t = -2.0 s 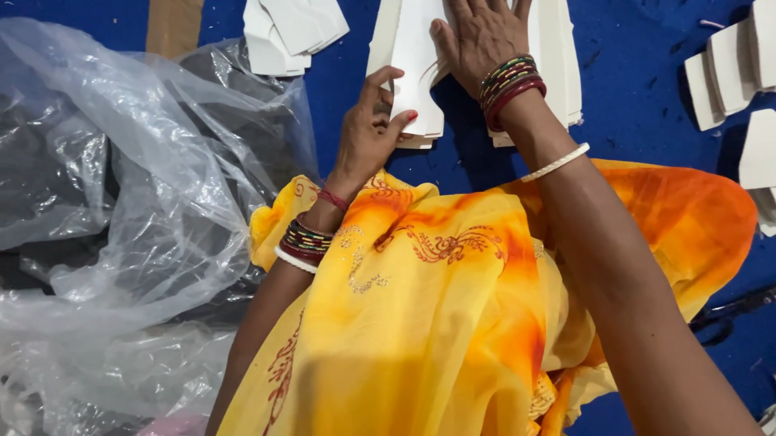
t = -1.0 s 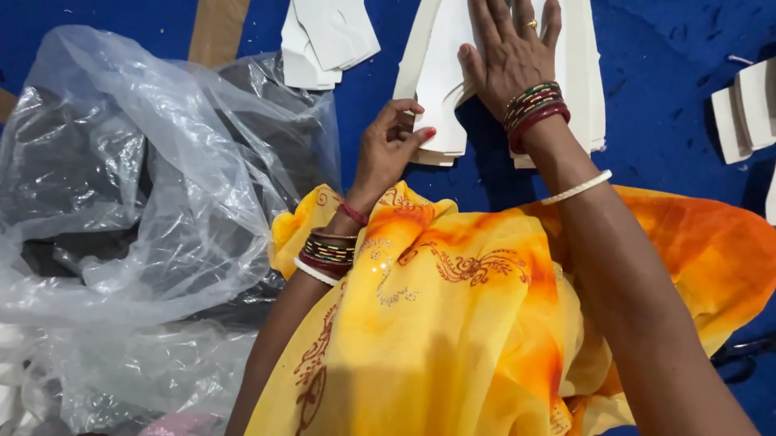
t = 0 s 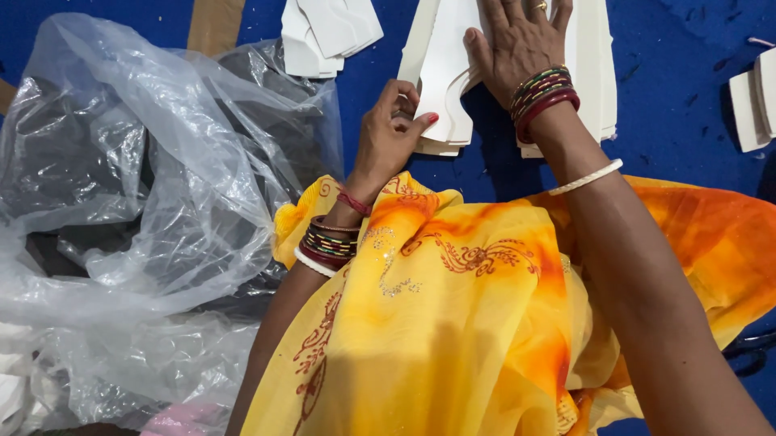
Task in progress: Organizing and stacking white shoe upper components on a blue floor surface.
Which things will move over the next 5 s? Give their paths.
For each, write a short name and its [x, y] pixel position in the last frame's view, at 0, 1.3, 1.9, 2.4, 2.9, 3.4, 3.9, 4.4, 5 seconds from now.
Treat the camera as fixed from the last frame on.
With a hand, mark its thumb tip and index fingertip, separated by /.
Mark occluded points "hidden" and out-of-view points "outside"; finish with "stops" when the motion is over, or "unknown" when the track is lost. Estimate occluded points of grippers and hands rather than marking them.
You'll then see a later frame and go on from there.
white side lining piece: [446, 67] [453, 64] [445, 40] stops
left hand: [434, 116]/[416, 98] [440, 119]/[428, 96] [479, 146]/[444, 67] [487, 41]/outside [494, 45]/outside [518, 32]/outside [511, 58]/outside [520, 85]/[511, 12] [404, 40]/outside
right hand: [474, 30]/outside [476, 28]/outside [485, 22]/outside [494, 27]/outside [515, 12]/outside [522, 6]/outside outside outside outside

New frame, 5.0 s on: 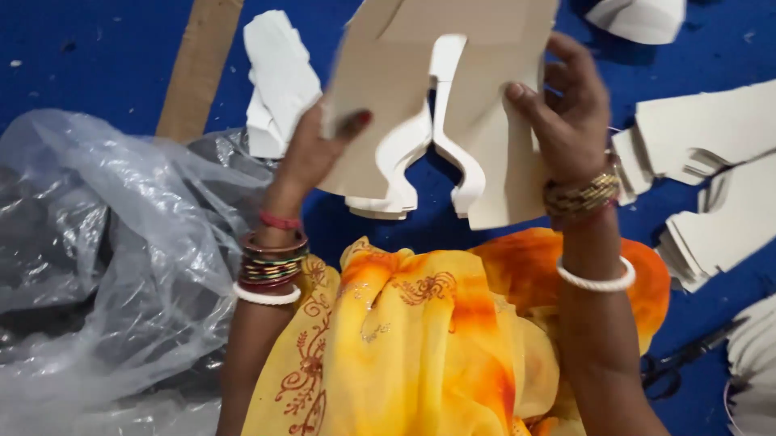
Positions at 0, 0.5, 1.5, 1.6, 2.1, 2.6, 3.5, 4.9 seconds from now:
cream U-shaped shoe upper: [443, 85] [402, 99] stops
white side lining piece: [281, 67] [281, 67] [479, 85] [497, 106] [462, 124] [456, 119] [461, 112] [460, 119]
left hand: [375, 124]/[364, 92] [291, 72]/[251, 62] [452, 163]/[448, 113] [427, 146]/[419, 108] [425, 150]/[393, 103] [426, 150]/[382, 104] [422, 148]/[389, 98] [409, 96]/[432, 78]
right hand: [510, 93]/[536, 39] [512, 99]/[524, 68] [484, 120]/[500, 75] [504, 114]/[519, 80] [473, 124]/[493, 94] [469, 123]/[491, 87] [474, 116]/[493, 75] [476, 117]/[489, 79]

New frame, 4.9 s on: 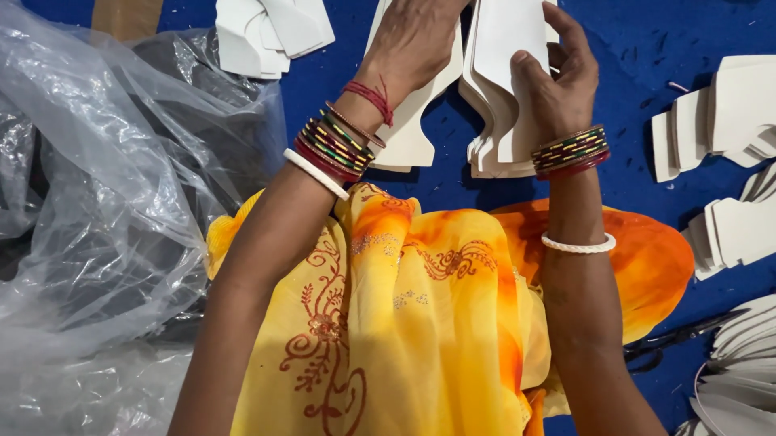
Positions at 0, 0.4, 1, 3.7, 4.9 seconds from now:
right hand: [518, 55]/[547, 6] [520, 56]/[549, 10] [522, 54]/[547, 10] [483, 112]/[537, 51] [480, 75]/[523, 1]

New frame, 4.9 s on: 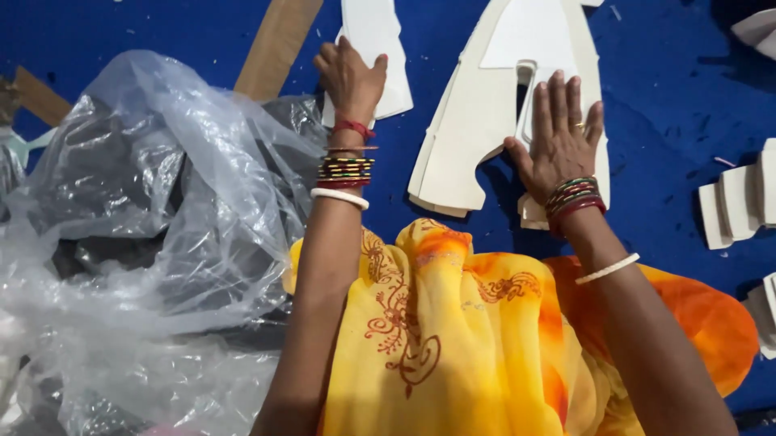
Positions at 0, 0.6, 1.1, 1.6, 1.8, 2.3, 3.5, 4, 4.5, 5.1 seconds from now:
white side lining piece: [376, 48] [376, 48] [376, 48] [345, 41] [340, 44] [279, 22] [513, 132] [472, 118] [473, 124] [472, 126]
white side lining piece: hidden hidden hidden hidden hidden outside [713, 113] stops
left hand: [381, 57]/[342, 37] [338, 83]/[329, 77] [327, 90]/[315, 65] [344, 88]/[333, 72] [339, 65]/[323, 61] [255, 10]/outside [470, 161]/[469, 118] [444, 125]/[442, 97] [456, 122]/[448, 96] [458, 126]/[448, 96]
right hand: [506, 136]/[541, 83] [485, 121]/[509, 74] [367, 85]/[384, 58] [363, 55]/[375, 55] [349, 45]/[352, 39] [372, 34]/[359, 27] [559, 127]/[545, 115] [524, 117]/[542, 73] [516, 126]/[537, 70] [518, 125]/[540, 69]

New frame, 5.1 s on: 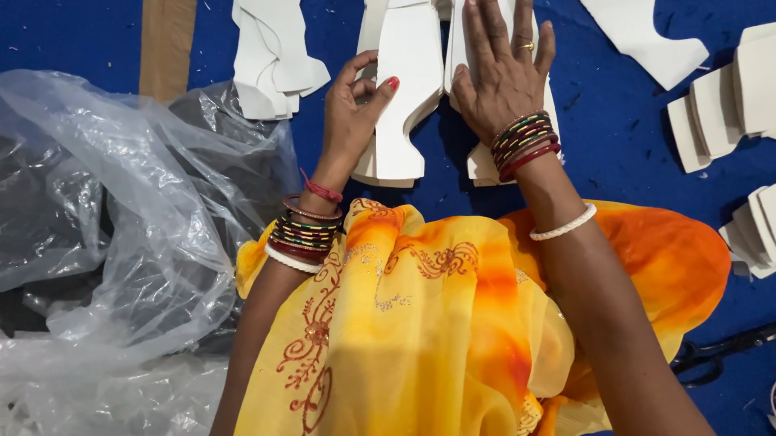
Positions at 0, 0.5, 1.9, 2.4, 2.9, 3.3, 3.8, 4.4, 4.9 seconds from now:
left hand: [396, 87]/[379, 52] [398, 84]/[379, 47] [404, 86]/[385, 53] [402, 76]/[387, 45] [398, 148]/[381, 87] [408, 145]/[403, 116] [392, 115]/[388, 86] [435, 143]/[455, 111] [446, 81]/[404, 11]
right hand: [460, 72]/outside [462, 69]/[473, 2] [461, 71]/[467, 7] [427, 67]/[424, 12] [423, 61]/[425, 48] [424, 59]/[429, 51] unknown

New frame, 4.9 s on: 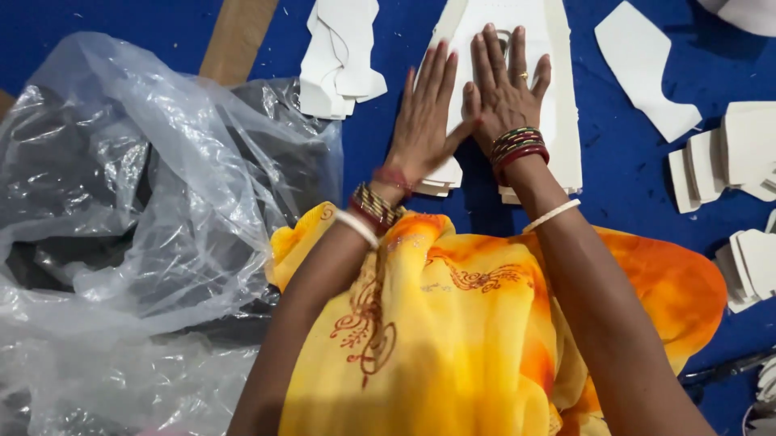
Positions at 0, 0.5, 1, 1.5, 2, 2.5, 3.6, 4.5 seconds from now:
white side lining piece: [643, 68] [643, 68] [643, 68] [643, 68] [643, 68] [620, 78] [513, 106] [508, 98]
cream U-shaped shoe upper: [754, 151] [754, 151] outside outside [482, 75] [470, 91] stops
left hand: [481, 112]/[456, 47] [466, 136]/[448, 76] [434, 127]/[437, 93] [449, 106]/[444, 52] [410, 117]/[403, 93] [444, 144]/[410, 72] [458, 66]/[480, 36] [451, 64]/[479, 39]
right hand: [469, 87]/[479, 35] [484, 78]/[527, 31] outside [746, 141]/outside [545, 97]/[557, 77] [595, 104]/[628, 80] [528, 117]/[534, 104] [526, 113]/[536, 102]

